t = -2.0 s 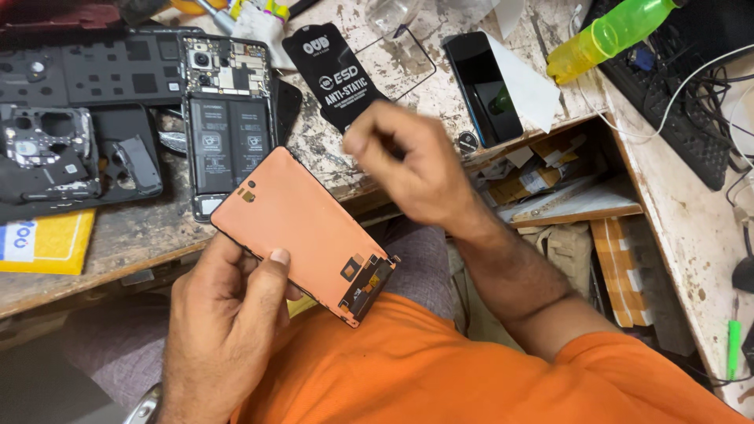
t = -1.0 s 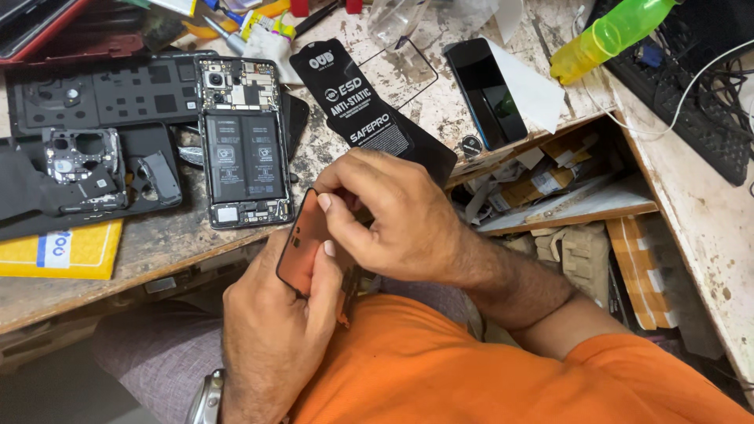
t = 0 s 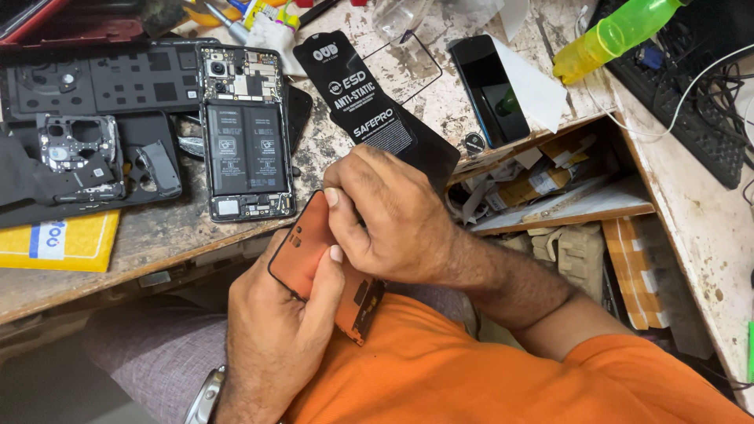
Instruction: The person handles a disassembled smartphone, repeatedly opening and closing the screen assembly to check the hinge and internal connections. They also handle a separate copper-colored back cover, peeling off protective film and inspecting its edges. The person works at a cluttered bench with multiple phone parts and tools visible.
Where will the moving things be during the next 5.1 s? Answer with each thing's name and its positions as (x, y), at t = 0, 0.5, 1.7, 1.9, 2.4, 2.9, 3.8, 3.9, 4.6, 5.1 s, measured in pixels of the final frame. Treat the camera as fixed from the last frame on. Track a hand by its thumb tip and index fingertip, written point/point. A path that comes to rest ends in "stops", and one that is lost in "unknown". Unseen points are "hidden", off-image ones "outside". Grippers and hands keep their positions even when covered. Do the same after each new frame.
left hand: (334, 254)/(325, 205) (329, 260)/(337, 256) (313, 250)/(317, 229) (314, 251)/(321, 235) (317, 253)/(321, 237) (317, 253)/(321, 237) (321, 258)/(325, 241) (322, 258)/(327, 243) (320, 265)/(321, 247) (320, 260)/(321, 233)
right hand: (335, 189)/(336, 184) (343, 186)/(330, 180) (355, 225)/(335, 203) (358, 227)/(334, 204) (366, 231)/(338, 203) (365, 230)/(336, 204) (363, 232)/(338, 214) (365, 232)/(340, 214) (371, 237)/(339, 226) (374, 244)/(340, 232)

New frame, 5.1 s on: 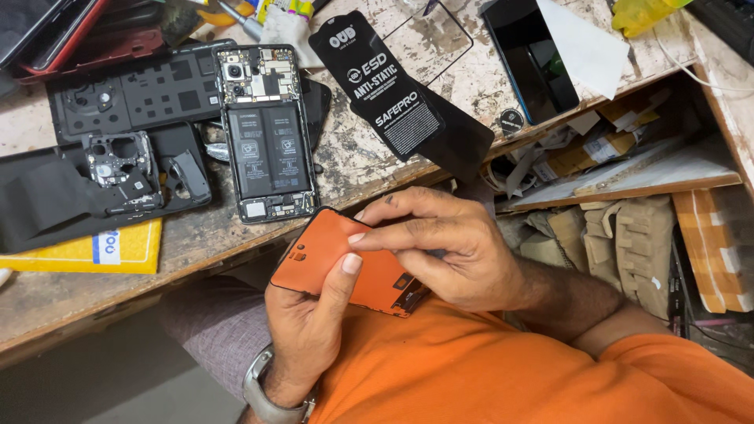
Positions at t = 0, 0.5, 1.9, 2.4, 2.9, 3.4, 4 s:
copper-backed phone display panel: (349, 264) (361, 264) (343, 266) (334, 261) (338, 274) (315, 253) (305, 246)
left hand: (348, 262)/(348, 234) (357, 261)/(361, 246) (350, 259)/(338, 263) (352, 262)/(336, 257) (338, 266)/(342, 257) (304, 246)/(307, 232) (289, 239)/(291, 229)
right hand: (402, 245)/(363, 238) (364, 223)/(358, 212) (345, 207)/(331, 179) (353, 211)/(326, 199) (377, 170)/(374, 163) (386, 249)/(372, 240) (378, 238)/(367, 236)

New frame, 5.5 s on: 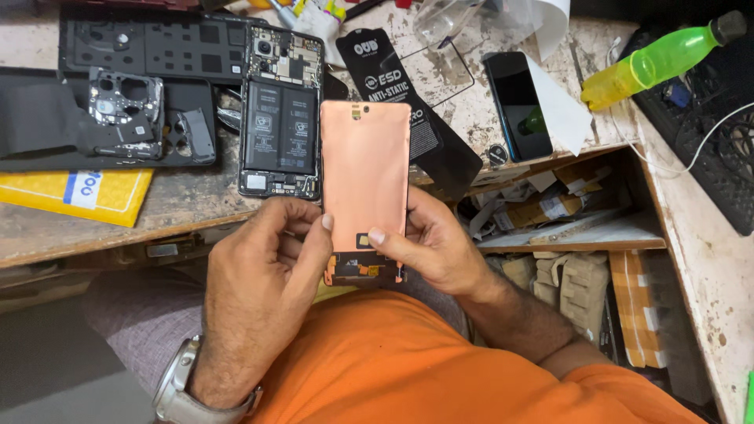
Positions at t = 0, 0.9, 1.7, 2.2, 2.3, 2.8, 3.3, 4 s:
copper-backed phone display panel: (364, 192) (352, 212) (342, 225) (344, 227) (346, 224) (343, 230) (338, 239) (348, 231)
left hand: (324, 223)/(316, 223) (308, 186)/(302, 192) (302, 201)/(277, 213) (284, 206)/(270, 215) (280, 202)/(272, 206) (294, 200)/(290, 200) (289, 213)/(272, 220) (283, 214)/(274, 212)
right hand: (378, 235)/(365, 197) (368, 257)/(353, 231) (363, 277)/(353, 245) (365, 269)/(353, 241) (366, 269)/(353, 242) (364, 273)/(347, 245) (353, 291)/(343, 258) (363, 277)/(350, 249)

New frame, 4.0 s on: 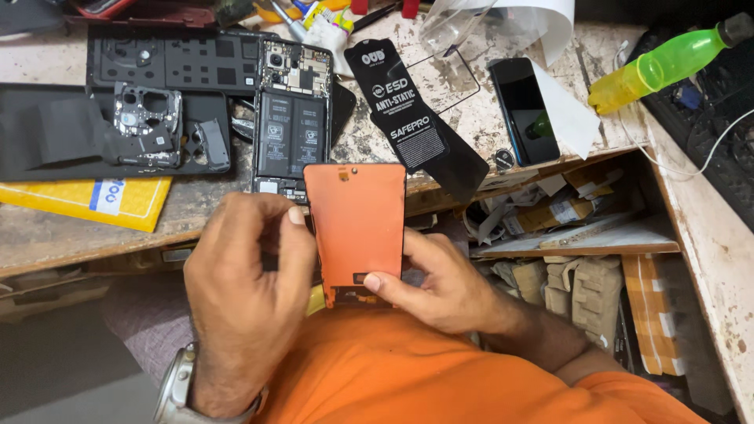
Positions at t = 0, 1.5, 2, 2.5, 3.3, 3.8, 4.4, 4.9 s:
copper-backed phone display panel: (358, 233) (346, 253) (345, 252) (351, 251) (352, 262) (351, 264) (356, 263) (340, 208)
left hand: (296, 217)/(287, 215) (318, 241)/(320, 247) (311, 233)/(326, 236) (322, 235)/(333, 241) (332, 245)/(331, 249) (331, 245)/(331, 248) (335, 244)/(334, 248) (296, 207)/(320, 224)
right hand: (374, 279)/(360, 252) (392, 188)/(390, 192) (397, 176)/(384, 180) (380, 184)/(368, 164) (369, 198)/(359, 180) (368, 202)/(356, 182) (364, 198)/(355, 178) (375, 224)/(370, 208)

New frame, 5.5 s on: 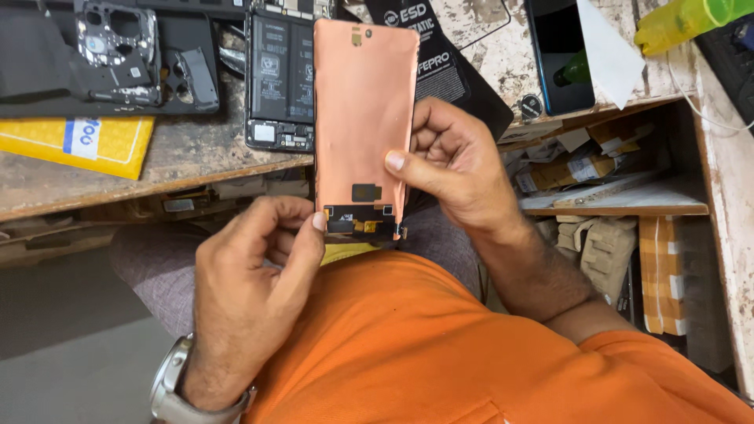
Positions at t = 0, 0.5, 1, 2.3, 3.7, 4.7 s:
copper-backed phone display panel: (363, 132) (347, 145) (348, 143) (302, 140) (298, 142) (454, 133)
left hand: (315, 221)/(310, 216) (315, 231)/(299, 221) (320, 225)/(301, 231) (323, 199)/(323, 193) (324, 209)/(324, 193) (347, 213)/(358, 213)
right hand: (394, 156)/(394, 141) (381, 170)/(383, 153) (382, 173)/(389, 158) (368, 192)/(363, 172) (368, 178)/(366, 183) (444, 168)/(434, 147)

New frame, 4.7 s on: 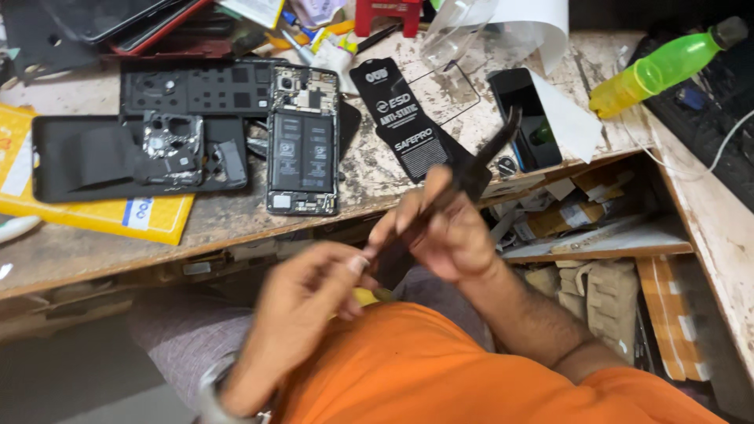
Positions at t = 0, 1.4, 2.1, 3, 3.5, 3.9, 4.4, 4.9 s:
copper-backed phone display panel: (442, 192) (376, 114) (350, 112) (349, 104) (350, 103) (350, 104) (348, 102) (346, 119)
opened smartphone with exposed battery: (304, 140) (288, 128) (281, 122) (284, 115) (287, 112) (285, 108) (285, 108) (286, 123)
left hand: (355, 264)/(365, 264) (317, 216)/(318, 195) (318, 211)/(322, 183) (315, 213)/(326, 175) (318, 204)/(325, 175) (318, 204)/(327, 165) (315, 212)/(320, 174) (311, 225)/(326, 180)
right hand: (435, 222)/(426, 204) (382, 158)/(416, 75) (365, 150)/(382, 74) (365, 146)/(373, 95) (367, 145)/(376, 97) (365, 146)/(376, 101) (364, 141)/(372, 93) (370, 152)/(378, 118)

